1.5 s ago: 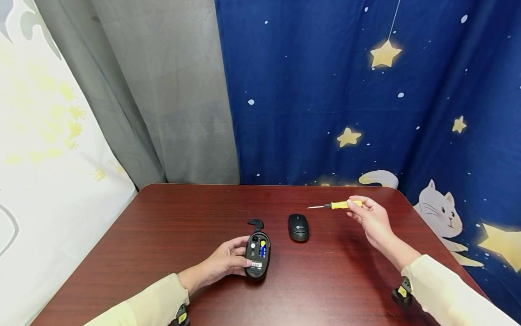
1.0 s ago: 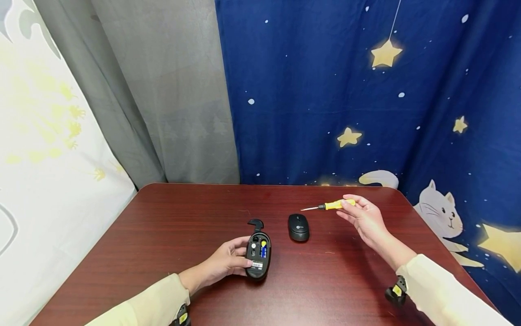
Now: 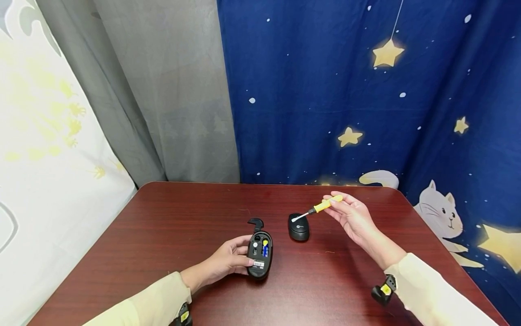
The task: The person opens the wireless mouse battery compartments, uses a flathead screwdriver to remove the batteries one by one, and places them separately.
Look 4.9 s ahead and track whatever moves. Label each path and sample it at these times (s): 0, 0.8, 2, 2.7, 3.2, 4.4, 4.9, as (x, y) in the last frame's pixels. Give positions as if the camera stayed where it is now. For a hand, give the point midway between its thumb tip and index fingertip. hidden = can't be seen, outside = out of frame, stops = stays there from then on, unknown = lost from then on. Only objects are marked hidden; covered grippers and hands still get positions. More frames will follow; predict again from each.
yellow-handled flathead screwdriver: (319, 207) (307, 208) (294, 208) (288, 212) (287, 213) (280, 220) (279, 225)
right hand: (326, 197) (311, 196) (296, 193) (288, 197) (286, 199) (276, 214) (274, 221)

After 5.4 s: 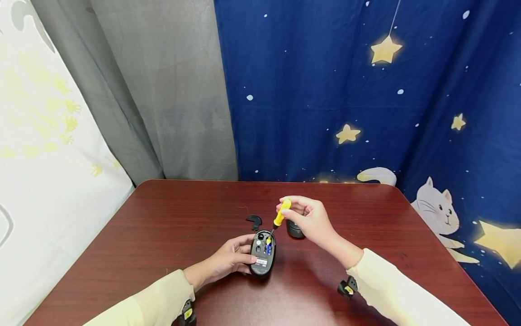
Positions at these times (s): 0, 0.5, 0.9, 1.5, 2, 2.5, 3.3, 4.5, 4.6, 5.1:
right hand: (276, 208) (282, 199) (282, 198) (283, 200) (284, 202) (286, 204) (287, 198) (282, 201) stops

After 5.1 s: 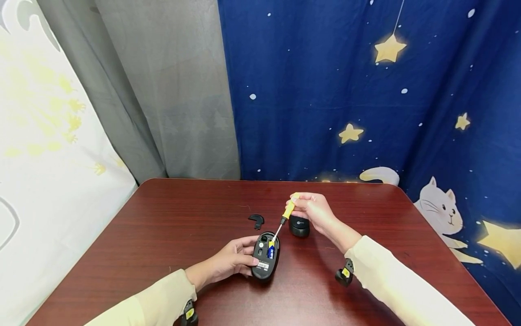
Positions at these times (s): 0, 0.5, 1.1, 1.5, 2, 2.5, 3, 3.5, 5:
yellow-handled flathead screwdriver: (287, 215) (286, 212) (290, 206) (295, 203) (299, 200) (303, 197) (307, 196) (314, 198) (336, 204)
right hand: (286, 200) (286, 198) (291, 191) (296, 189) (305, 189) (311, 190) (314, 193) (320, 197) (335, 208)

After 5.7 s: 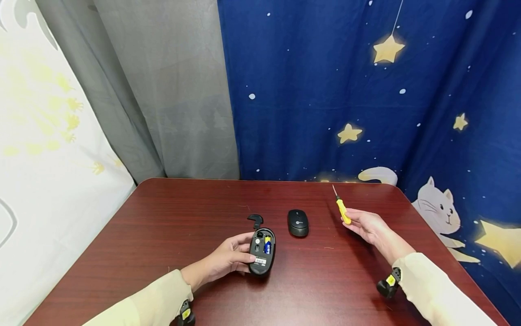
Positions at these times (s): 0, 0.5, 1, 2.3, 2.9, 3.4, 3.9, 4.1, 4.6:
yellow-handled flathead screwdriver: (341, 206) (345, 209) (345, 215) (346, 219) (345, 222) (344, 222) (343, 223) (339, 222) (336, 220)
right hand: (338, 211) (341, 216) (342, 224) (343, 229) stops

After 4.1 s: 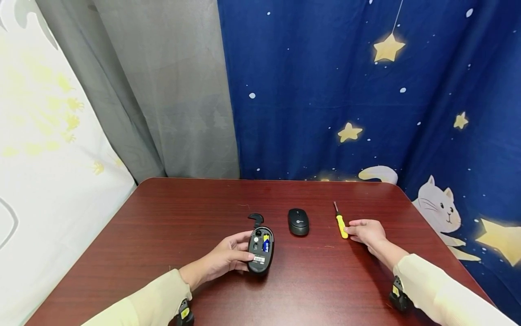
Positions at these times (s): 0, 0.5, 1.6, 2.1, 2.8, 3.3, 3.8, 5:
right hand: (343, 229) (343, 229) (339, 211) (323, 210) (300, 218) (284, 224) (272, 231) (265, 239)

